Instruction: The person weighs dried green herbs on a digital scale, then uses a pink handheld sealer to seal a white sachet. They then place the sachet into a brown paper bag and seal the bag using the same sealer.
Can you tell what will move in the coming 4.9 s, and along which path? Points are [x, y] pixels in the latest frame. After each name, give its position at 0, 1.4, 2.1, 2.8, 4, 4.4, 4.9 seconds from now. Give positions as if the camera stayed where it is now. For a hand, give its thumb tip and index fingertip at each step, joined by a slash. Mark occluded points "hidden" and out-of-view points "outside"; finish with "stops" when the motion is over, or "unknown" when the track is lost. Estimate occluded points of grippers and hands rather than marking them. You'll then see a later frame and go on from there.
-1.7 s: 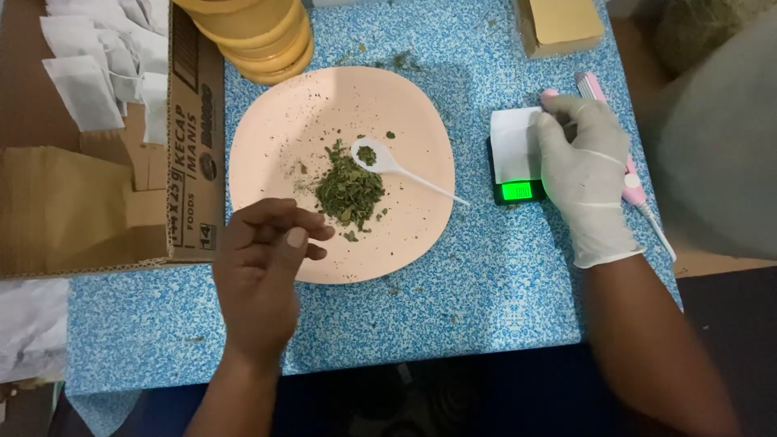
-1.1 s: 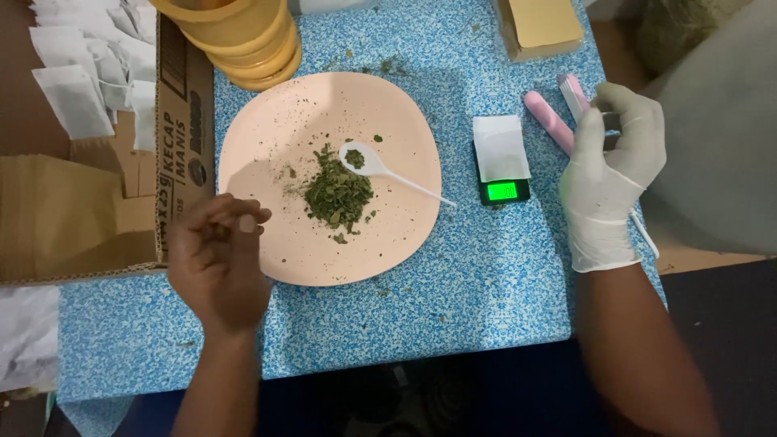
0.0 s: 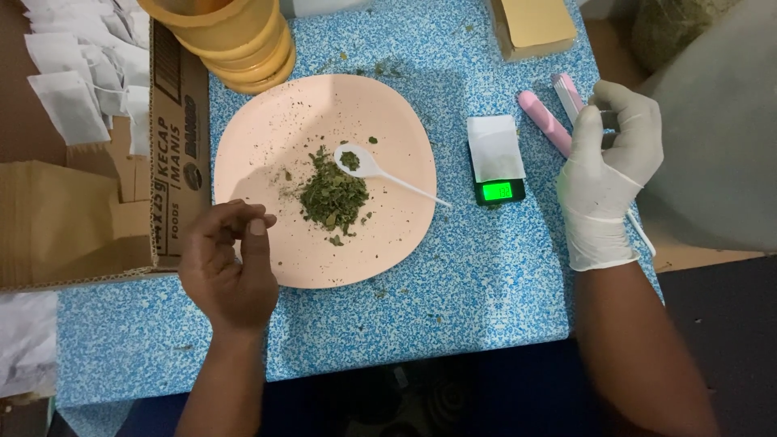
white herb sachet: [494, 149] [494, 149] [492, 153] [322, 264] [255, 203] stops
left hand: [251, 220]/[241, 209] [256, 221]/[254, 208] [251, 219]/[252, 210] [344, 281]/[339, 217] [264, 218]/[250, 184] stops
right hand: [598, 112]/[592, 95] [534, 122]/[521, 99] [516, 116]/[478, 95] [361, 219]/[294, 219] [507, 168]/[500, 136] [508, 167]/[501, 140] [505, 174]/[499, 141]

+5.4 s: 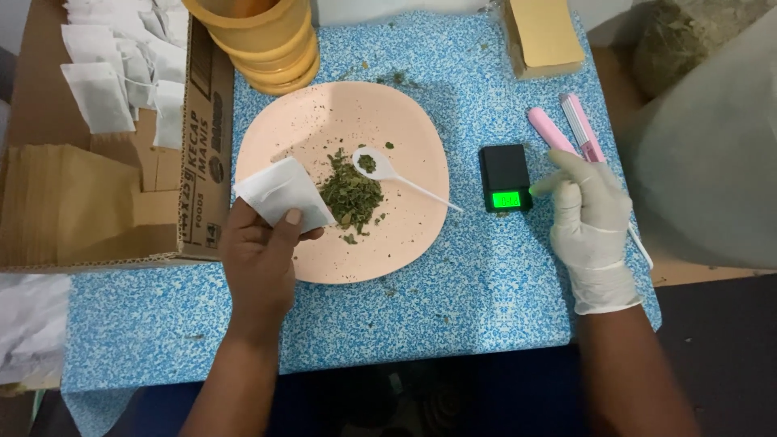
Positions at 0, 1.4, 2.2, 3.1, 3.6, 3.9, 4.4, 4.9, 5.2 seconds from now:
white herb sachet: [285, 198] [316, 207] [404, 241] [511, 157] [506, 162] stops
left hand: [294, 212]/[283, 181] [329, 230]/[318, 194] [412, 272]/[401, 223] [340, 240]/[330, 203] [328, 231]/[320, 202] [322, 230]/[312, 198] stops
right hand: [567, 179]/[549, 154] [540, 179]/[529, 157] [431, 255]/[435, 214] [528, 165]/[541, 134] [558, 154]/[557, 138] [578, 152]/[578, 135] stops

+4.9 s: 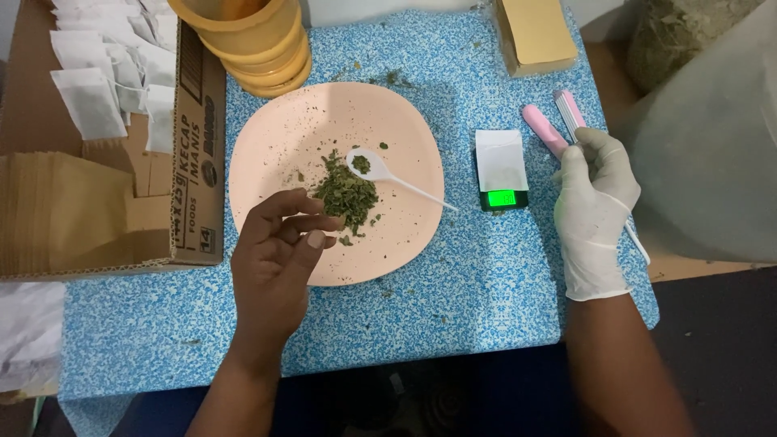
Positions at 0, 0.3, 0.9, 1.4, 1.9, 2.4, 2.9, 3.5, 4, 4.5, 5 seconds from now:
white herb sachet: [500, 160] [500, 160] [500, 160] [501, 161] [488, 162] [345, 244] [329, 213] [350, 214] [352, 226] [354, 242] [357, 245]
pink handheld heat sealer: [565, 138] [565, 138] [565, 138] [565, 138] [565, 138] [565, 138] [566, 151] [555, 137] [408, 226] [409, 233] [407, 236]
left hand: [317, 232]/[306, 201] [318, 232]/[306, 201] [314, 232]/[306, 202] [303, 232]/[293, 195] [315, 233]/[311, 206] [366, 262]/[364, 218] [330, 242]/[327, 199] [344, 241]/[335, 199] [356, 248]/[352, 214] [364, 257]/[361, 212] [368, 262]/[360, 217]
right hand: [576, 148]/[575, 131] [577, 148]/[575, 132] [569, 145]/[573, 126] [499, 131]/[492, 116] [511, 139]/[490, 105] [356, 221]/[320, 193] [560, 171]/[586, 133] [556, 177]/[582, 104] [423, 257]/[427, 192] [425, 257]/[426, 212] [419, 254]/[423, 218]

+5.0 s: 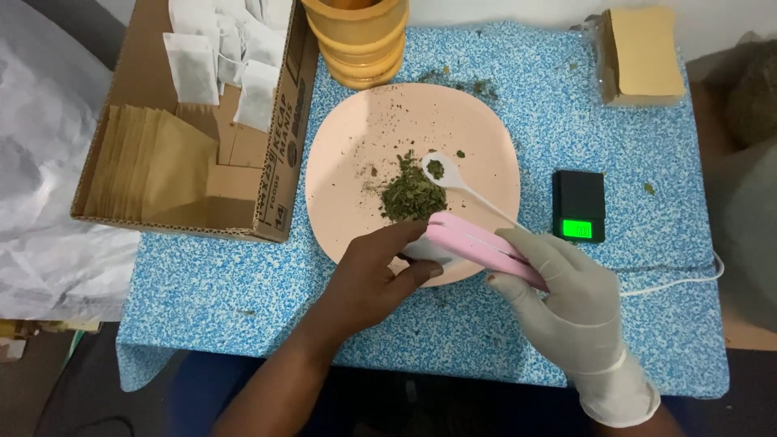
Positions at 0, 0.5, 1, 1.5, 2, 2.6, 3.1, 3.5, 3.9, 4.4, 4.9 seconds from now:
left hand: [436, 269]/[433, 222] [413, 248]/[417, 222] [422, 250]/[426, 233] stops

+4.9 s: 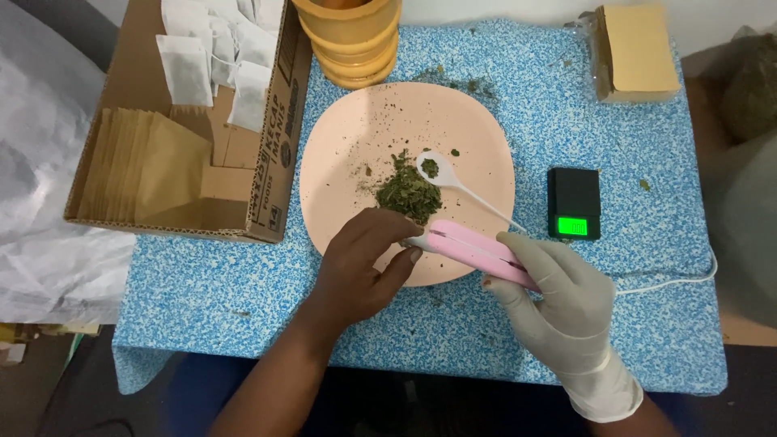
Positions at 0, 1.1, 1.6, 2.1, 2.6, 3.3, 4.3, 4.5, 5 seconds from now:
white herb sachet: [416, 242] [417, 242] [416, 242] [416, 242] [407, 255] [398, 273] [341, 274] [351, 280] [351, 280]
pink handheld heat sealer: [486, 254] [486, 254] [485, 254] [485, 254] [478, 263] [515, 249] [656, 191] stops
left hand: [416, 247]/[420, 232] [416, 249]/[421, 232] [417, 248]/[421, 233] [417, 249]/[421, 232] [421, 265]/[423, 240] [390, 272]/[380, 277] [316, 274]/[309, 257] [314, 277]/[291, 249] [515, 228]/[512, 199]
right hand: [488, 275]/[506, 239] [488, 275]/[502, 239] [487, 278]/[504, 240] [487, 278]/[504, 240] [483, 282]/[496, 245] [515, 272]/[528, 228] [674, 133]/[696, 120] [676, 91]/[693, 71] [645, 70]/[677, 73]

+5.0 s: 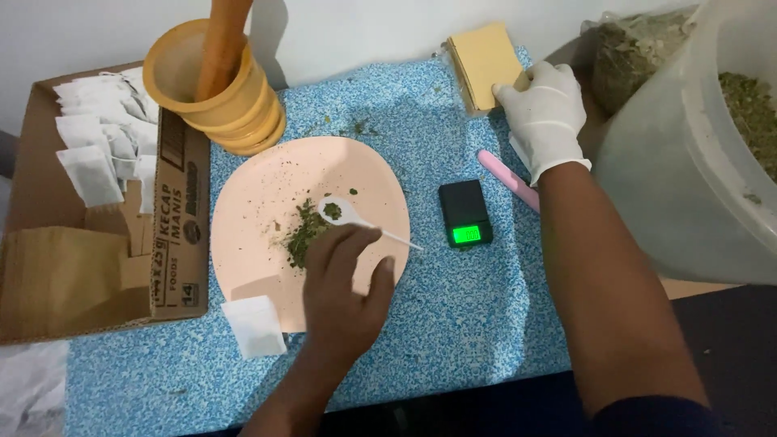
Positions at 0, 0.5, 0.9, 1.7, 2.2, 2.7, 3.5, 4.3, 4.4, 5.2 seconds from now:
brown paper bag: [489, 66] [484, 47] [288, 180] [246, 211] [242, 215] [239, 216] [216, 219] [238, 237] [250, 240] [259, 278]
left hand: [386, 258]/[377, 233] [353, 230]/[347, 207] [267, 254]/[259, 218] [253, 275]/[236, 245] [248, 282]/[230, 249] [260, 281]/[238, 250] [211, 278]/[215, 243] [255, 278]/[241, 248] [229, 266]/[219, 247] [233, 279]/[231, 261]
right hand: [498, 83]/[528, 78] [520, 82]/[520, 77] [344, 203]/[347, 166] [294, 261]/[288, 232] [302, 259]/[294, 233] [295, 257]/[288, 248] [261, 286]/[244, 284] [280, 252]/[279, 260] [294, 247]/[294, 265] [291, 267]/[284, 285]

